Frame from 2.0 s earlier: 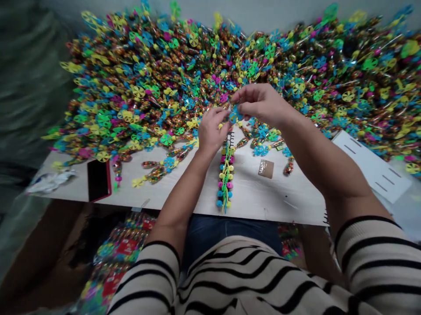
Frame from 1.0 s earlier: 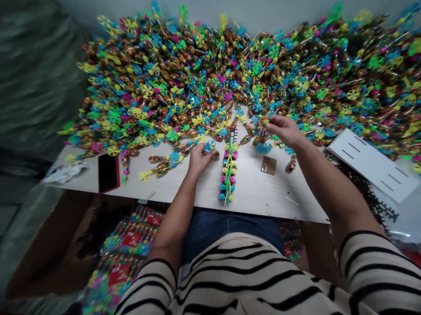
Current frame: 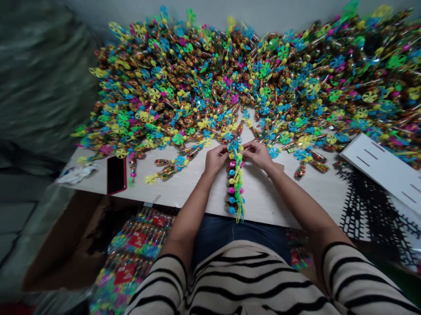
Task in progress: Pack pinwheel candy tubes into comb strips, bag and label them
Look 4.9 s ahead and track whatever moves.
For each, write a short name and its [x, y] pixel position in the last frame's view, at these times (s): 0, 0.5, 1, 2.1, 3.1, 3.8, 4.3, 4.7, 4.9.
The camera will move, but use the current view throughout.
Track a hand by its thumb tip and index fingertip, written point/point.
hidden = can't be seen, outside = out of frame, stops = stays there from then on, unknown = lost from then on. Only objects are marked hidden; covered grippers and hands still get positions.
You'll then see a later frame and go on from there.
blue pinwheel candy tube: hidden hidden hidden hidden [253, 131] [240, 144] [238, 143] hidden hidden
left hand: [229, 154]/[232, 150] [229, 156]/[233, 149] [221, 144]/[223, 140] [223, 133]/[225, 132] [223, 140]/[224, 137] [230, 152]/[236, 150] [230, 151]/[236, 146] [214, 139]/[216, 136] [217, 130]/[218, 129]
right hand: [239, 153]/[241, 150] [239, 155]/[238, 150] [280, 140]/[274, 138] unknown

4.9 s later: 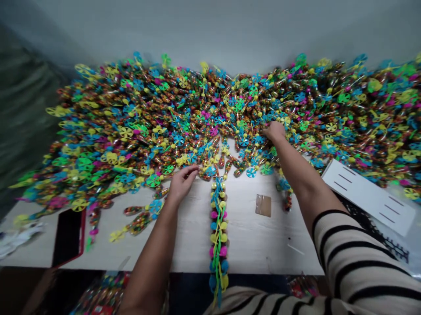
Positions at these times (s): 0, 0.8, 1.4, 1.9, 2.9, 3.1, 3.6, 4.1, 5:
white slotted board: [368, 197] [368, 197] [368, 197] [368, 197] [368, 197] [368, 197] [368, 197] [368, 197] [369, 169]
green pinwheel candy tube with pink cap: hidden [217, 147] [231, 197] [231, 197] [194, 174] [209, 175] [215, 180] [216, 177] hidden
green pinwheel candy tube: hidden hidden hidden [237, 181] [239, 176] [232, 179] [225, 179] [222, 180] hidden
left hand: [199, 172]/[200, 168] [210, 151]/[211, 150] [222, 159]/[227, 159] [193, 166]/[194, 164] [198, 181]/[196, 179] [207, 183]/[210, 180] [212, 185]/[215, 182] [213, 185]/[215, 183] [194, 206]/[194, 200]
right hand: [265, 130]/[268, 128] [221, 123]/[221, 124] [241, 103]/[247, 106] [235, 182]/[231, 184] [238, 180]/[239, 186] [229, 186]/[234, 187] [224, 187]/[224, 182] [221, 189]/[218, 181] [390, 185]/[376, 181]

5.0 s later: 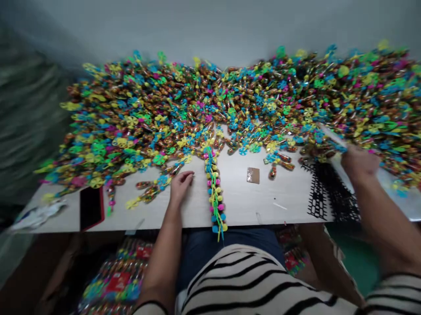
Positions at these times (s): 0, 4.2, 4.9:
clear plastic bag: hidden [242, 106] [227, 141]
right hand: [346, 147]/[339, 147] [279, 130]/[274, 109] [240, 157]/[235, 149]

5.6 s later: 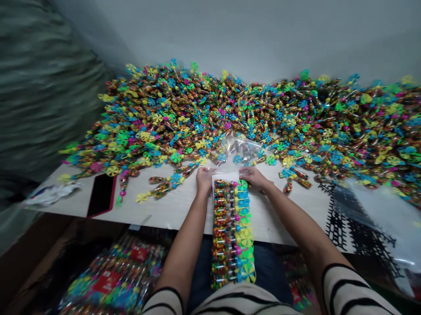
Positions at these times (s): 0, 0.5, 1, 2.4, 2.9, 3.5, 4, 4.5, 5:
comb strip of pinwheel candy tubes: [233, 232] [233, 232] [233, 232] hidden [246, 188] [242, 201] stops
white slotted board: hidden hidden hidden [240, 191] [286, 199] [353, 209] stops
clear plastic bag: [234, 159] [235, 163] [241, 198] hidden [246, 187] [246, 209] [242, 207] stops
left hand: [215, 170]/[208, 171] [217, 187]/[219, 181] [214, 229]/[219, 231] [248, 266]/[249, 251] [246, 235]/[247, 238] [229, 278]/[218, 270] [219, 261]/[222, 269] [226, 259]/[228, 270] [224, 261]/[224, 270]
right hand: [237, 177]/[238, 172] [252, 181]/[249, 179] [264, 236]/[261, 241] [231, 234]/[228, 231] unknown

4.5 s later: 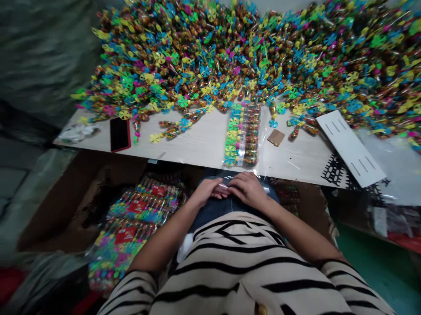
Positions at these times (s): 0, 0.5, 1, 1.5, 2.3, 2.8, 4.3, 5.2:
clear plastic bag: [244, 143] [243, 142] [243, 146] [242, 145] [242, 136] [242, 135] [244, 132] [244, 132]
left hand: [226, 179]/[228, 190] [225, 181]/[224, 189] [223, 179]/[227, 188] [213, 175]/[212, 162] [224, 150]/[223, 160] [223, 150]/[221, 156] [248, 165]/[260, 159] [246, 165]/[257, 157]
right hand: [228, 189]/[228, 187] [219, 189]/[222, 191] [263, 206]/[265, 210] [303, 233]/[306, 240] [259, 156]/[260, 166] [259, 157]/[261, 152] [270, 151]/[277, 143] [261, 140]/[260, 146]

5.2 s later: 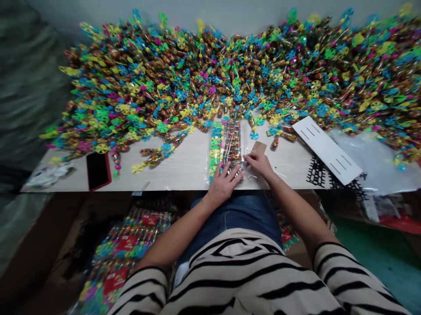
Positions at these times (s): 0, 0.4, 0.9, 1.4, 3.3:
comb strip of pinwheel candy tubes: [226, 150] [226, 150] [226, 150] [265, 146] [235, 174]
clear plastic bag: [227, 151] [227, 151] [227, 151] [266, 145] [235, 176]
left hand: [235, 183]/[245, 173] [236, 184]/[246, 175] [219, 185]/[219, 166] [236, 174]/[237, 158] [98, 247]/[92, 241]
right hand: [246, 156]/[247, 160] [256, 154]/[256, 154] [242, 188]/[245, 169] [268, 164]/[279, 151] unknown

